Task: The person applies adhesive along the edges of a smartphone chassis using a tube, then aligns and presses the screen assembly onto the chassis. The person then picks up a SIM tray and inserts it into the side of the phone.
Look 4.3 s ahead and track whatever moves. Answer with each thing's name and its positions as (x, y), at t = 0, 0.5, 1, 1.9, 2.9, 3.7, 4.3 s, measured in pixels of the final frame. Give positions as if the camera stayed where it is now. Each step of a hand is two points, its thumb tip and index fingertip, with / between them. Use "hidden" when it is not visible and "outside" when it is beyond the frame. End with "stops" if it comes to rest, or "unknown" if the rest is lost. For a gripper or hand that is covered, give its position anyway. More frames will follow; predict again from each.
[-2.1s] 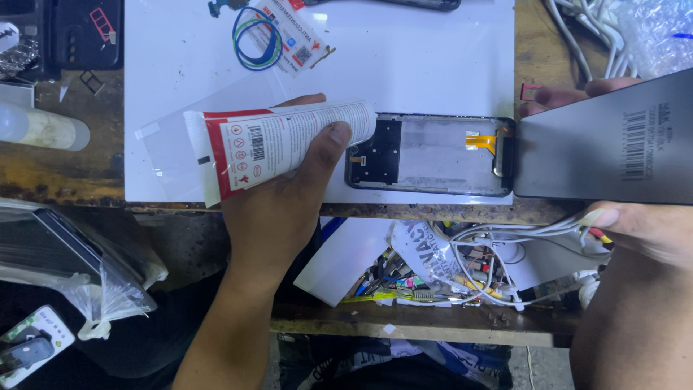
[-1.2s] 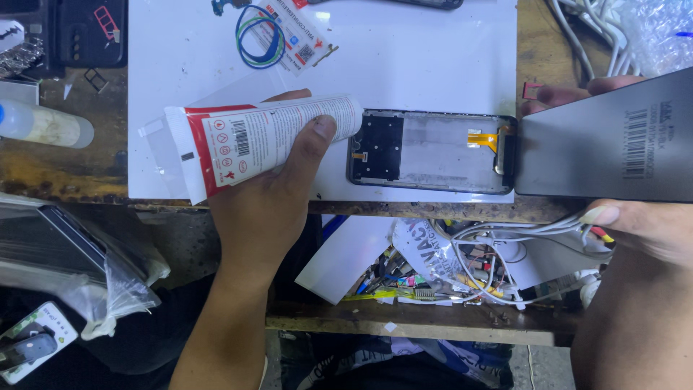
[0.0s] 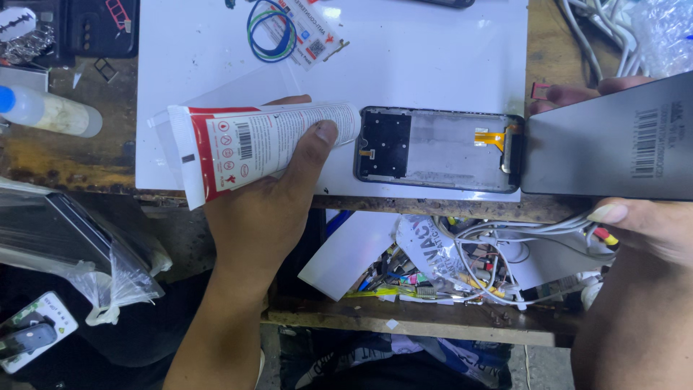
white and red adhesive tube: (261, 143) (259, 151) (257, 156) (243, 152) stops
phone screen assembly: (624, 141) (624, 140) (626, 138) (613, 140) stops
left hand: (325, 130)/(308, 109) (323, 139)/(306, 117) (321, 146)/(303, 124) (296, 150)/(290, 140) (305, 154)/(301, 147) (304, 157)/(301, 149) (304, 151)/(298, 144)
right hand: (575, 207)/(607, 83) (579, 200)/(608, 80) (582, 197)/(608, 83) (600, 202)/(623, 85) (602, 204)/(624, 92) (609, 200)/(629, 89) (604, 201)/(622, 81)

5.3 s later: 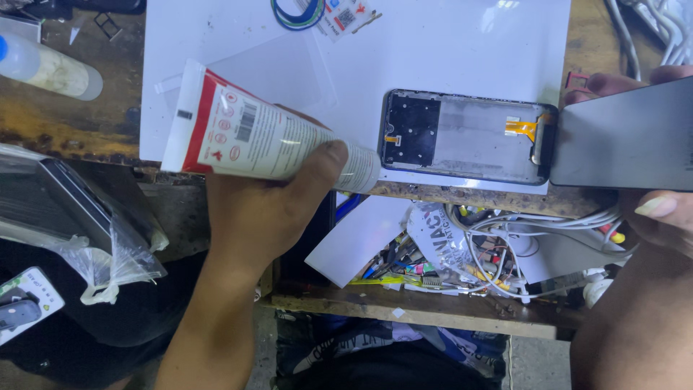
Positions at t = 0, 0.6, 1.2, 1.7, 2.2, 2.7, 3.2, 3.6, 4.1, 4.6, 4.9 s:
white and red adhesive tube: (271, 139) (447, 125) (479, 132) (477, 130) (465, 127) (457, 127) (446, 126) (434, 120) (420, 118) (412, 116) (405, 115)
phone screen assembly: (639, 138) outside outside outside outside outside outside outside outside outside outside
left hand: (334, 151)/(328, 141) (527, 170)/(497, 158) (557, 179)/(524, 175) (550, 175)/(521, 171) (538, 171)/(511, 170) (530, 170)/(506, 167) (519, 165)/(497, 165) (508, 159)/(486, 161) (490, 155)/(473, 156) (483, 154)/(469, 153) (474, 153)/(463, 155)
right hand: (628, 199)/(657, 82) (638, 223)/outside (641, 228)/outside (640, 228)/outside (636, 227)/outside (633, 226)/outside (629, 222)/(692, 90) (629, 222)/(692, 91) (630, 223)/(687, 89) (628, 220)/(688, 87) (624, 222)/(687, 89)

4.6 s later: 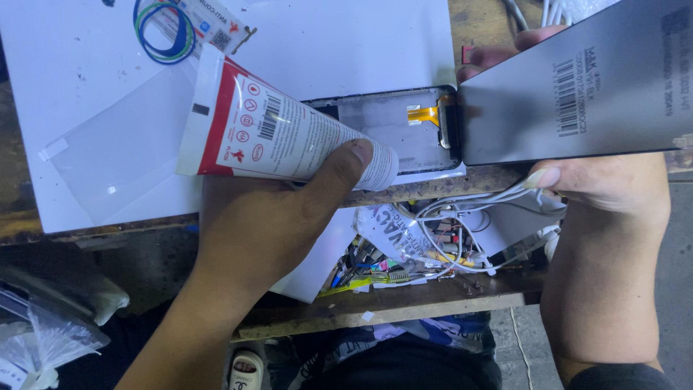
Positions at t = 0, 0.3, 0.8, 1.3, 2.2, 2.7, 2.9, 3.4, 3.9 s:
white and red adhesive tube: (283, 133) (276, 133) (257, 137) (259, 139) (237, 139) (196, 163) (282, 297) (401, 241) (312, 266)
phone screen assembly: (591, 92) (589, 91) (584, 88) (579, 91) (571, 90) (570, 89) stops
left hand: (360, 155)/(356, 154) (352, 154)/(352, 156) (337, 156)/(332, 158) (338, 160)/(334, 161) (317, 159)/(317, 157) (281, 176)/(278, 163) (357, 288)/(312, 200) (405, 285)/(369, 174) (347, 280)/(285, 176)
right hand: (515, 184)/(536, 41) (515, 185)/(536, 44) (514, 181)/(532, 47) (514, 178)/(530, 45) (512, 173)/(530, 44) (514, 172)/(526, 44) (512, 176)/(521, 47) (517, 170)/(521, 44) (521, 165)/(524, 33)

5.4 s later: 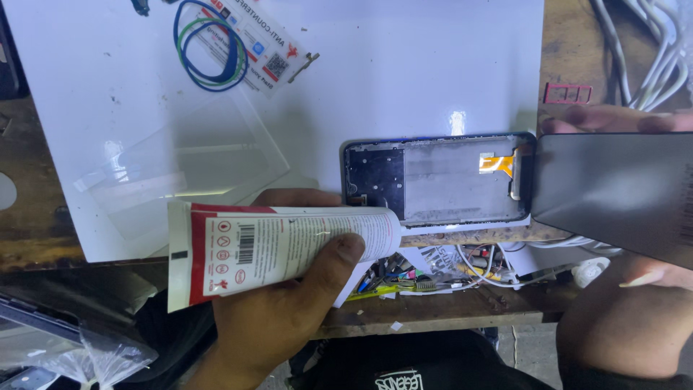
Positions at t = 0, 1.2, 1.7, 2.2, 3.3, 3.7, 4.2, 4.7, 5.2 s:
white and red adhesive tube: (281, 247) (255, 242) (237, 234) (218, 228) (226, 224) (212, 272) (367, 304) (407, 289) (448, 325)
phone screen assembly: (628, 190) (612, 187) (603, 182) (596, 180) (595, 178) (596, 179) (609, 180) (649, 183) (681, 172)
left hand: (351, 239)/(332, 208) (325, 231)/(311, 209) (307, 222)/(296, 206) (289, 216)/(281, 203) (297, 216)/(286, 204) (298, 265)/(285, 225) (380, 311)/(349, 222) (413, 305)/(389, 207) (470, 349)/(467, 252)
right hand: (616, 272)/(643, 120) (604, 222)/(630, 107) (591, 226)/(619, 108) (589, 228)/(615, 107) (588, 234)/(606, 111) (591, 241)/(610, 116) (603, 250)/(629, 120) (584, 245)/(642, 119) (580, 243)/(636, 100)

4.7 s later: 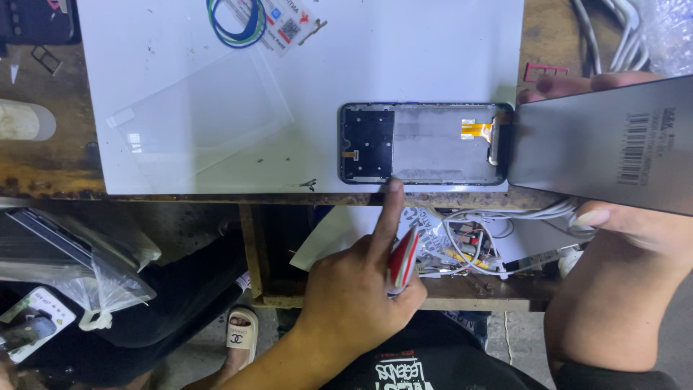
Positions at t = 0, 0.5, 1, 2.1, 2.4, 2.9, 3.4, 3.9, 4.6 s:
white and red adhesive tube: (403, 260) (440, 292) (342, 231) (492, 292) (475, 316) (96, 256) (487, 36) (494, 54) (488, 60)
phone screen assembly: (615, 145) (642, 135) (664, 122) (618, 107) (621, 100) (387, 198) (341, 191) (350, 186) (352, 185)
left hand: (410, 279)/(389, 181) (462, 318)/(459, 223) (380, 243)/(377, 192) (505, 285)/(533, 221) (499, 322)/(520, 274) (181, 198)/(223, 117) (526, 93)/(514, 65) (533, 112)/(494, 96) (521, 121)/(477, 86)
right hand: (562, 207)/(606, 90) (559, 206)/(600, 75) (579, 201)/(619, 62) (551, 196)/(586, 55) (557, 193)/(602, 42) (423, 236)/(404, 133) (383, 207)/(358, 158) (393, 191)/(362, 142) (397, 199)/(369, 154)

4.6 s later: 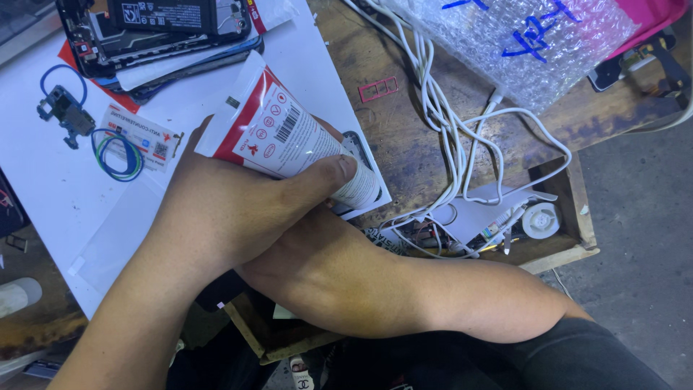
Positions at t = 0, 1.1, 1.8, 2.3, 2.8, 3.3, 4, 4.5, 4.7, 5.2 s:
white and red adhesive tube: (295, 138) (295, 133) (283, 124) (269, 115) (264, 114) (260, 111) (252, 108) (243, 105) (239, 105) (233, 103)
left hand: (342, 173)/(312, 151) (343, 167)/(317, 152) (332, 149)/(307, 138) (325, 138)/(302, 135) (318, 140)/(299, 139) (311, 142)/(291, 142) (305, 129)/(292, 119) (296, 123)/(284, 115) (295, 117)/(281, 104) (291, 114)/(275, 102)
right hand: (269, 281)/(235, 254) (272, 279)/(238, 251) (274, 275)/(231, 243) (270, 274)/(229, 230) (265, 274)/(227, 227) (260, 273)/(224, 226) (258, 270)/(221, 224) stops

